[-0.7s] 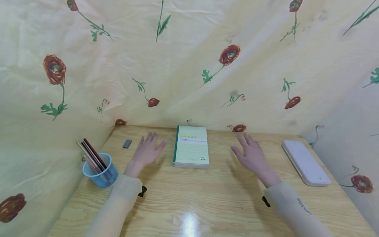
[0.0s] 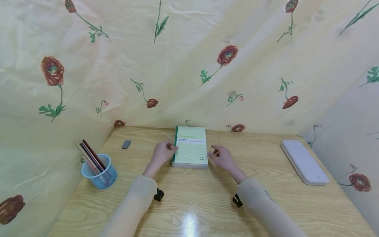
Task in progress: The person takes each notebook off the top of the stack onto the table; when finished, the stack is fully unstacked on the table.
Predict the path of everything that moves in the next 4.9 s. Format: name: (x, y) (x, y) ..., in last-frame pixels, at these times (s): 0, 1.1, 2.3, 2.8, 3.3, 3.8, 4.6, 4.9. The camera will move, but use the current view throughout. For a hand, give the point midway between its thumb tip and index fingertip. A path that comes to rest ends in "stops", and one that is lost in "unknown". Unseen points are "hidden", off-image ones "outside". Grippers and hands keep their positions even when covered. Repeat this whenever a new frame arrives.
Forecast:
green Gambit notebook: (191, 145) (190, 145) (170, 145) (156, 143) (155, 146) stops
left hand: (182, 145) (182, 151) (159, 151) (145, 149) (144, 152) (145, 152) (148, 152) (165, 147)

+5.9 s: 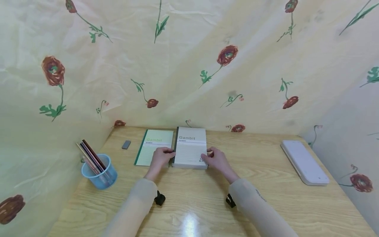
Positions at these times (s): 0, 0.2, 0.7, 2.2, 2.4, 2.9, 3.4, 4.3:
gray Gambit notebook: (191, 145) (190, 146) (191, 146) (222, 149) (221, 150) (218, 149) stops
right hand: (210, 154) (210, 155) (212, 156) (245, 156) (244, 158) (245, 161) (244, 155) (209, 157)

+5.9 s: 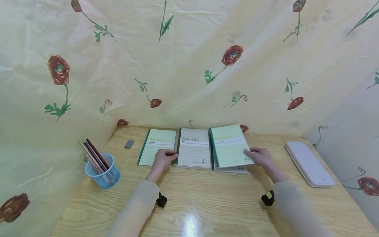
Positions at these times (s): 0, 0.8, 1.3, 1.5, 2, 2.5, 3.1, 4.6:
green Gambit notebook: (230, 145) (265, 151) (265, 154) stops
right hand: (253, 151) (289, 157) (289, 160) (288, 163) (288, 165) (288, 164) (250, 151) (213, 158)

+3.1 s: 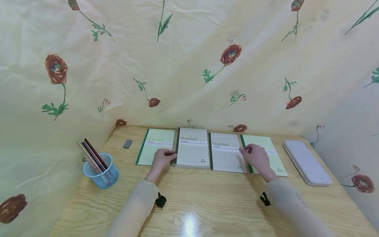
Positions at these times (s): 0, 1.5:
right hand: (248, 151) (212, 157)

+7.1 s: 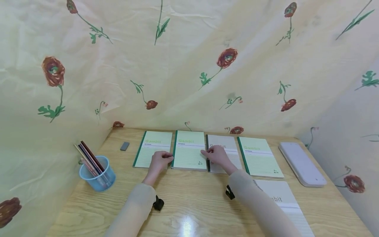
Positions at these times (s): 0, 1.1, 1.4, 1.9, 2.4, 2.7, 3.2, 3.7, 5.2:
green Gambit notebook: (189, 149) (192, 149) (197, 151) (211, 156) (223, 169) (230, 182) (235, 201) (235, 206) (233, 206)
right hand: (210, 153) (212, 154) (217, 155) (231, 160) (244, 173) (252, 187) (257, 205) (258, 213) (253, 193)

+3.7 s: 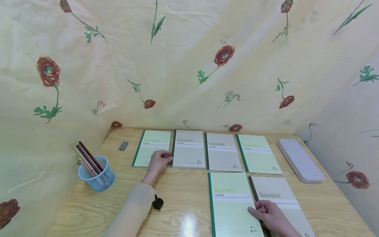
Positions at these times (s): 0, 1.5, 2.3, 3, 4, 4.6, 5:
gray Gambit notebook: (189, 148) (189, 148) (189, 148) (189, 148) (191, 150) (193, 156) (191, 177)
right hand: (257, 211) (251, 191) (215, 153) (206, 154) (211, 153) (215, 158) (216, 178)

